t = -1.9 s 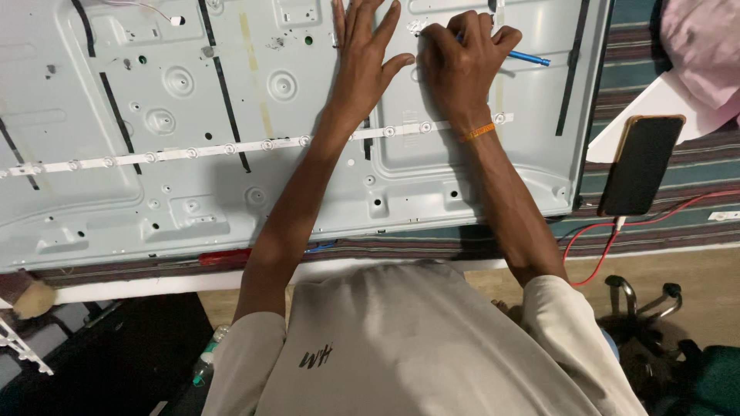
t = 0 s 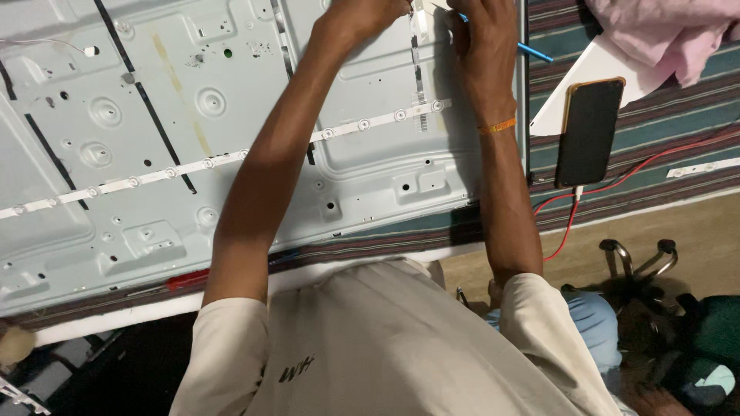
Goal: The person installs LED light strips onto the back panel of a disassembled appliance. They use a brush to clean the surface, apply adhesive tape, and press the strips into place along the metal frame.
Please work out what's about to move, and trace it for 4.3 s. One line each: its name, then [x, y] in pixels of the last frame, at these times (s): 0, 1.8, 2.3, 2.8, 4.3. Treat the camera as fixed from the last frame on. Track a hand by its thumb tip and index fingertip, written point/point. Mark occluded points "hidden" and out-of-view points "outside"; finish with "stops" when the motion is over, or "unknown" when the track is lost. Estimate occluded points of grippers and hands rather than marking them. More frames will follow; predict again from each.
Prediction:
blue pen-shaped tool: [527, 50] hidden [569, 15] [582, 25] [516, 41]
left hand: [411, 6]/[403, 9] [393, 14]/[379, 30] [409, 69]/[401, 68] [472, 232]/[479, 234] [417, 89]/[420, 83]

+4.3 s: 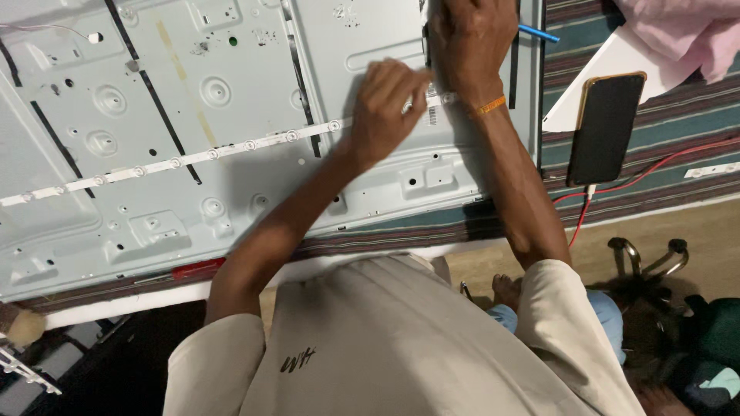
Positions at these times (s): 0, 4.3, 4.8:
left hand: [427, 80]/[429, 75] [403, 22]/outside [404, 22]/outside

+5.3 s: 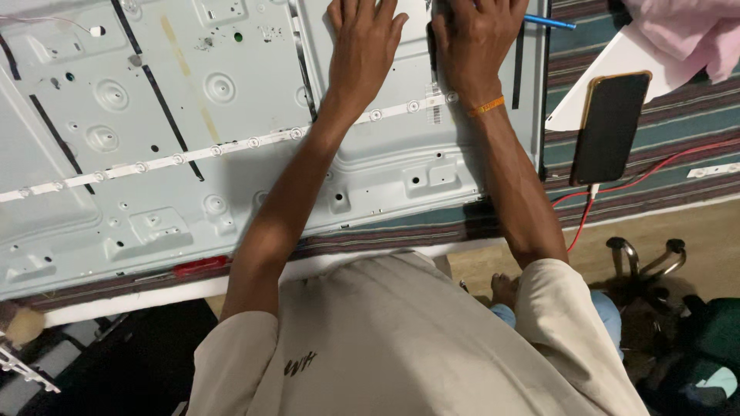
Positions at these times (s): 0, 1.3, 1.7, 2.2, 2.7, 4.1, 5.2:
left hand: [408, 18]/outside [407, 18]/outside [408, 19]/outside [408, 19]/outside [408, 19]/outside [411, 113]/[403, 90] [231, 218]/[205, 213]
right hand: [447, 5]/outside [453, 6]/outside [450, 7]/outside [449, 4]/outside [448, 4]/outside [600, 3]/outside [320, 257]/[311, 257]

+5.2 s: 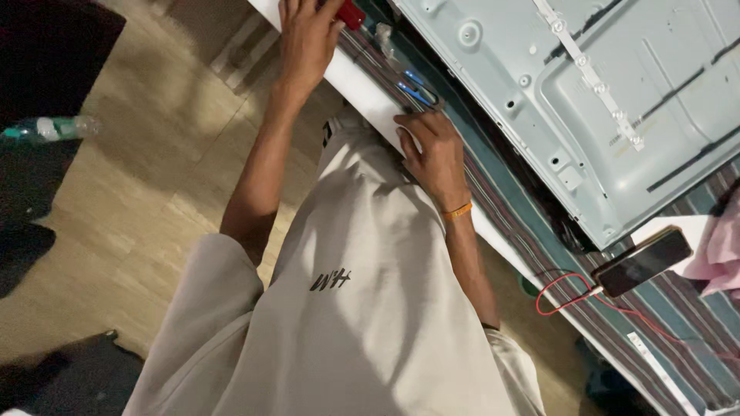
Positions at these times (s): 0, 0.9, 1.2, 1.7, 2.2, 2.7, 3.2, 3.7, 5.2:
left hand: [343, 24]/outside outside outside outside outside outside outside outside outside
right hand: [404, 132]/[401, 123] [397, 93]/[393, 78] outside outside outside outside outside outside outside

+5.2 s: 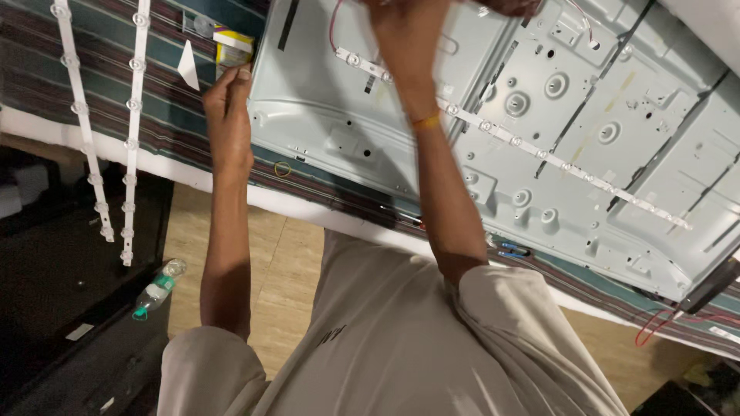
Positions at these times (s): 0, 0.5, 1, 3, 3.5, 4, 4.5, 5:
wide paintbrush with dark red handle: [491, 6] [476, 16] [465, 23] hidden hidden hidden [694, 263] [708, 272]
left hand: [245, 74]/[260, 68] [236, 69]/[250, 64] [220, 50]/[224, 45] [387, 156]/[389, 142] [459, 151]/[461, 137] [465, 146]/[469, 134] [670, 184]/[680, 175] [669, 173]/[681, 172]

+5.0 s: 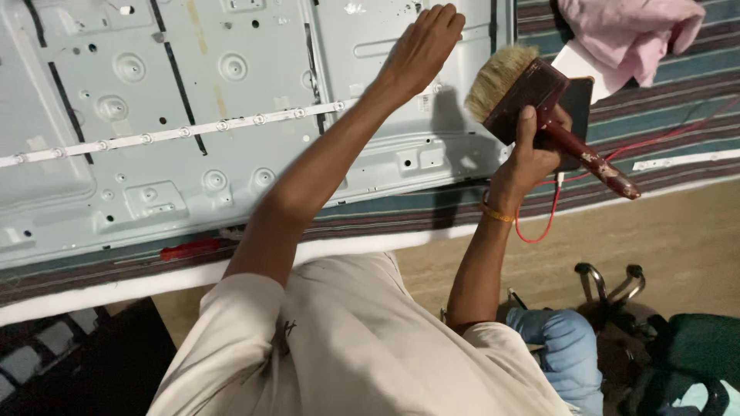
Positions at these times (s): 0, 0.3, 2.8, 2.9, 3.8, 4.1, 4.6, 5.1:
wide paintbrush with dark red handle: [541, 113] [571, 42] hidden hidden hidden [612, 146] [475, 77] [413, 129]
left hand: [449, 37]/[456, 27] [434, 57]/[445, 42] [215, 92]/[215, 83] [232, 81]/[232, 72] [254, 94]/[256, 85] [212, 108]/[214, 100] [240, 99]/[242, 88] [237, 100]/[238, 90]
right hand: [528, 107]/[546, 101] [549, 24]/[567, 29] unknown

